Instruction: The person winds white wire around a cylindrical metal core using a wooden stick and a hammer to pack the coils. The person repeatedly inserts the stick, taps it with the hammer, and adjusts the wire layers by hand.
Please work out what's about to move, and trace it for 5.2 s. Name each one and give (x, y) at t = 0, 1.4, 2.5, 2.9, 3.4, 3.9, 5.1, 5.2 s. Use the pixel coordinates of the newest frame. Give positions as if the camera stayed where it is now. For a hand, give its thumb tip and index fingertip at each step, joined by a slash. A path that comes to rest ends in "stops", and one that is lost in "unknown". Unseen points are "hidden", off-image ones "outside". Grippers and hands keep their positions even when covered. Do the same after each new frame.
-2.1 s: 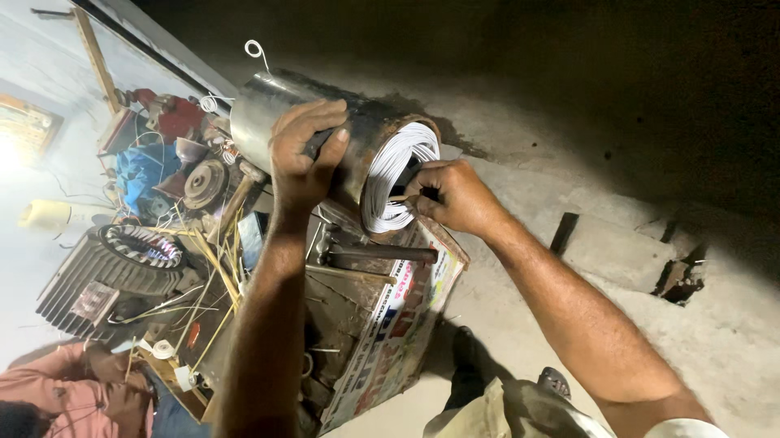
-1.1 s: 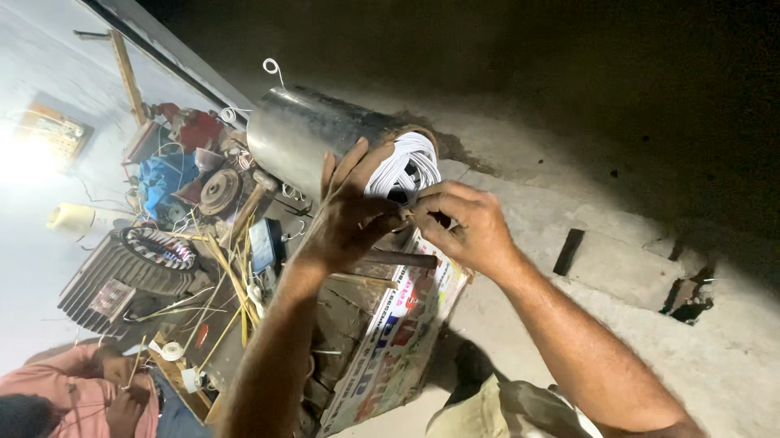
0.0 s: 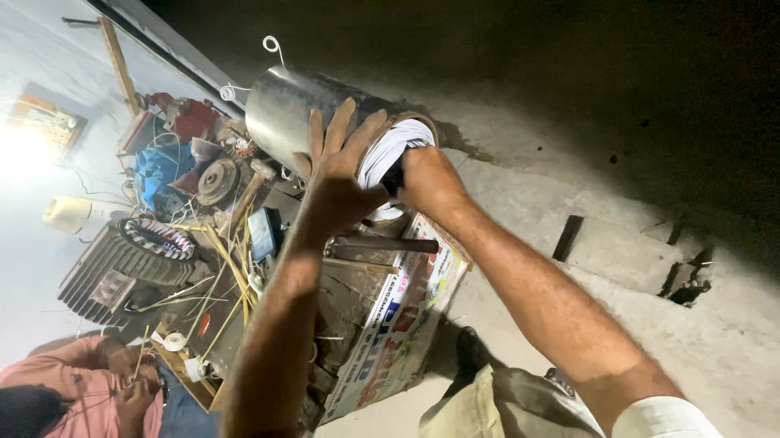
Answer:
ball-peen hammer with dark handle: (375, 243) (375, 243) (375, 243) (375, 243) (375, 243) (387, 254) (608, 412) (682, 427)
long flat wooden stick: (344, 264) (344, 264) (344, 264) (344, 264) (344, 264) (344, 264) (332, 272) (328, 276)
left hand: (376, 196)/(382, 118) (366, 195)/(364, 140) (374, 188)/(368, 135) (366, 185)/(360, 136) (316, 267)/(313, 245) (350, 305)/(346, 296) (328, 255)/(313, 262) (319, 259)/(287, 262)
right hand: (405, 188)/(409, 175) (389, 181)/(383, 163) (387, 187)/(387, 171) (394, 185)/(384, 170) (464, 225)/(462, 215) (436, 271)/(427, 249) (583, 406)/(580, 383) (601, 395)/(604, 372)

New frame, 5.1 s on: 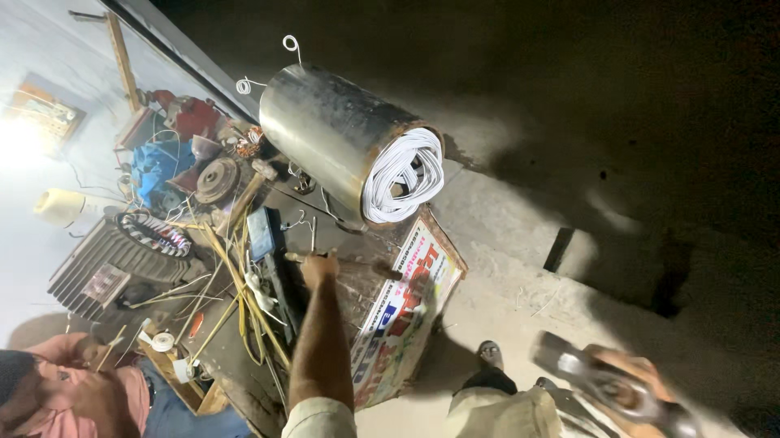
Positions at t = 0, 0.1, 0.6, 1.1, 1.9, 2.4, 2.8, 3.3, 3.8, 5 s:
ball-peen hammer with dark handle: (609, 387) (678, 396) (635, 350) (708, 405) (704, 398) (700, 392) (698, 392) (648, 378) (631, 380) (596, 346)
long flat wooden stick: (339, 265) (335, 270) (328, 277) (533, 312) (493, 256) (491, 263) (481, 257) (480, 267) (473, 262) (445, 340)
left hand: (334, 249)/(318, 257) (325, 254)/(293, 256) (338, 267)/(337, 266) (589, 317)/(546, 321) (533, 250)/(497, 262) (490, 275)/(498, 259) (486, 272)/(492, 262) (498, 279)/(500, 275) (484, 285)/(499, 264) (466, 365)/(465, 346)
right hand: (586, 382)/(583, 361) (602, 372)/(605, 351) (606, 376)/(613, 365) (642, 389)/(650, 377) (662, 377)/(656, 357) (639, 347)/(649, 338) (629, 353)/(639, 343) (615, 359)/(627, 354) (611, 371)/(606, 349) (604, 368)/(603, 349)

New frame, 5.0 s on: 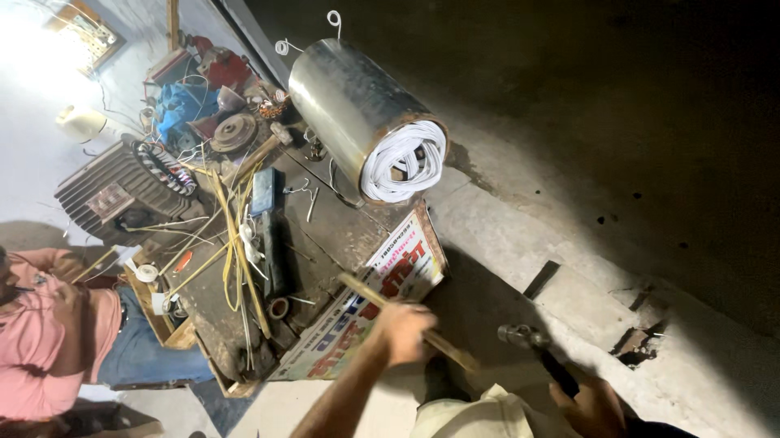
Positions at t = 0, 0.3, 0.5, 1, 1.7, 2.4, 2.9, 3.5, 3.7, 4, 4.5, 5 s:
ball-peen hammer with dark handle: (548, 361) (469, 335) (435, 288) (404, 250) (382, 232) stops
long flat wooden stick: (408, 321) (326, 275) (322, 259) (326, 252) (307, 261) (316, 249) (321, 237) stops
thin bamboo wedge strip: hidden hidden hidden hidden (303, 271) (328, 278) (342, 253) (443, 194) (433, 171) (428, 156) hidden hidden
left hand: (421, 348)/(424, 331) (350, 298)/(348, 288) (333, 290)/(340, 277) (326, 278)/(343, 256) (307, 304)/(291, 278) (319, 281)/(325, 273) (335, 257)/(339, 257) (338, 166)/(323, 144) (328, 139)/(317, 121) (329, 134)/(320, 114) (312, 113)/(303, 97) (305, 91)/(295, 70)
right hand: (551, 385)/(556, 368) (478, 351)/(479, 325) (429, 299)/(430, 278) (399, 261)/(396, 241) (319, 309)/(321, 288) (343, 275)/(345, 264) (351, 266)/(350, 272) (457, 218)/(461, 208) (450, 196)/(451, 187) (438, 175)/(440, 167) (429, 189)/(434, 190) (423, 188)/(424, 182)

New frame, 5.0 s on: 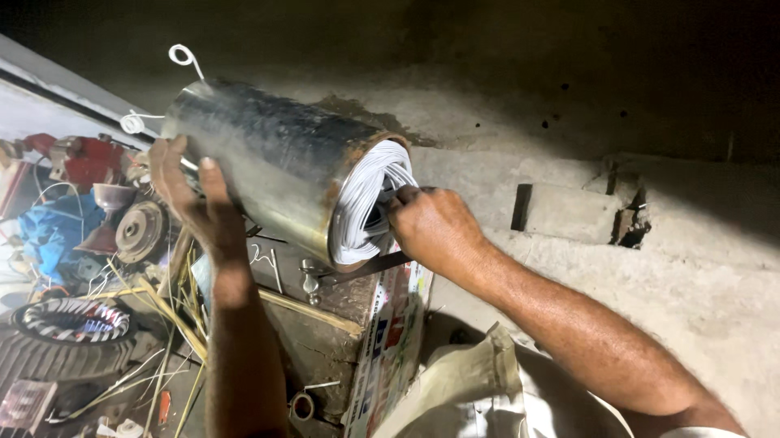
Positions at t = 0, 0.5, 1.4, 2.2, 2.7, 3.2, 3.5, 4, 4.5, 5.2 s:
steel cylindrical stator with white wire coils: (288, 170) (288, 170) (288, 170) (295, 150) (307, 153) (320, 140) (321, 135) (297, 134) (299, 145) (213, 197)
thin bamboo wedge strip: hidden hidden (399, 219) (532, 262) (517, 278) (519, 284) (505, 286) (485, 310) (458, 320) (234, 160)
left hand: (209, 166)/(182, 140) (208, 168)/(184, 141) (356, 235)/(288, 203) (193, 209)/(187, 193) (218, 119)/(196, 91) (220, 62)/(211, 47) (209, 64)/(207, 59) (180, 153)/(158, 129) (185, 191)/(171, 174) (275, 299)/(241, 285)
right hand: (404, 221)/(402, 212) (399, 223)/(401, 211) (418, 234)/(419, 222) (561, 283)/(561, 275) (547, 295)/(548, 288) (545, 298)/(550, 292) (529, 298)/(535, 293) (512, 323)/(514, 318) (487, 326)/(491, 322) (252, 175)/(272, 161)

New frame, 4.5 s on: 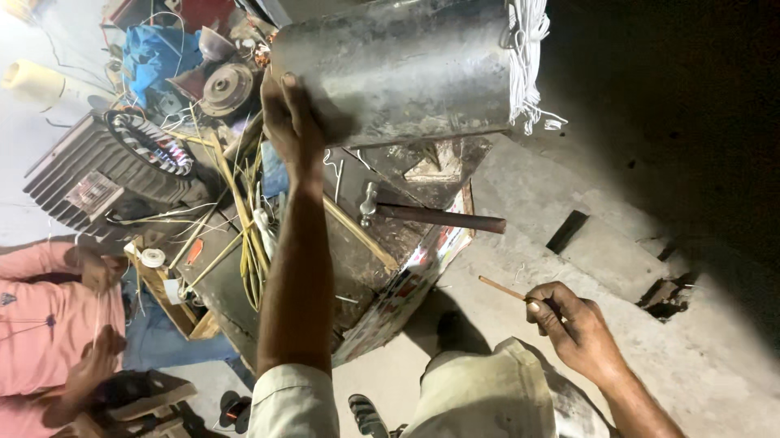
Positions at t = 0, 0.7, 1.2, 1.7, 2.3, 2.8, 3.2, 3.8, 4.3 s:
steel cylindrical stator with white wire coils: (405, 71) (327, 95) (393, 101) (417, 104) (364, 103) (411, 114) (333, 144) (349, 134) (351, 127)
thin bamboo wedge strip: (505, 290) (363, 59) (365, 35) (386, 23) (341, 61) (468, 156) (547, 215) (474, 189) (470, 174)
left hand: (289, 81)/(274, 64) (338, 215)/(309, 192) (329, 215)/(313, 183) (348, 220)/(327, 171) (378, 216)/(364, 170) (324, 201)/(336, 170) (273, 130)/(281, 113) (304, 108)/(305, 95) (306, 115)/(305, 96)
right hand: (532, 303)/(535, 302) (369, 78)/(389, 71) (368, 70)/(388, 60) (387, 69)/(412, 66) (334, 88)/(366, 81) (516, 193)/(528, 182) (570, 236)/(571, 233) (503, 219)/(506, 212) (490, 200)/(498, 197)

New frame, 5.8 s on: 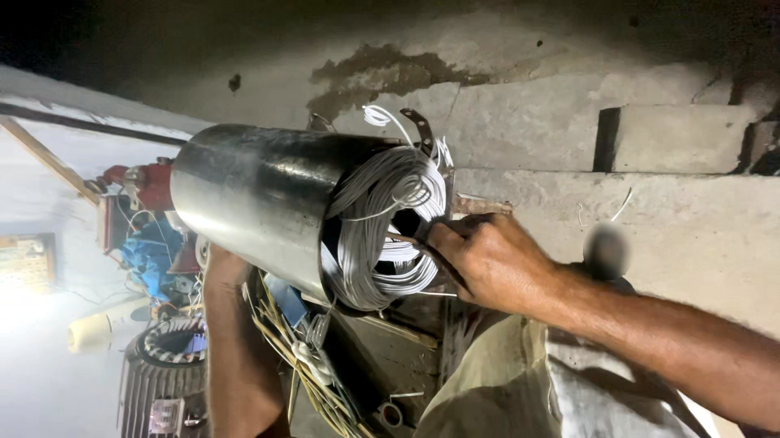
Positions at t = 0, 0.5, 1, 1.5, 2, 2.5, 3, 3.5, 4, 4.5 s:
steel cylindrical stator with white wire coils: (305, 213) (283, 172) (271, 163) stops
ball-peen hammer with dark handle: (465, 262) (465, 262) (465, 262) (465, 262) (465, 262) (377, 239) (524, 244) (472, 203) (466, 198) (450, 191)
thin bamboo wedge strip: (409, 240) (375, 218) (368, 218) hidden hidden hidden hidden hidden hidden hidden
left hand: (261, 221)/(258, 207) (273, 262)/(232, 241) (370, 311)/(359, 305) (419, 248)/(410, 215) (406, 221)/(404, 207) (408, 211)/(399, 190) (389, 220)/(380, 205) (388, 222)/(381, 207) (390, 227)/(380, 207) (389, 225)/(377, 203)
right hand: (457, 271)/(434, 232) (408, 233)/(407, 231) (387, 239)/(381, 208) (415, 233)/(412, 216) (452, 255)/(448, 240) (436, 261)/(419, 242) (512, 266)/(513, 256) (455, 231)/(449, 229) (445, 232)/(437, 228) (443, 224)/(427, 218)

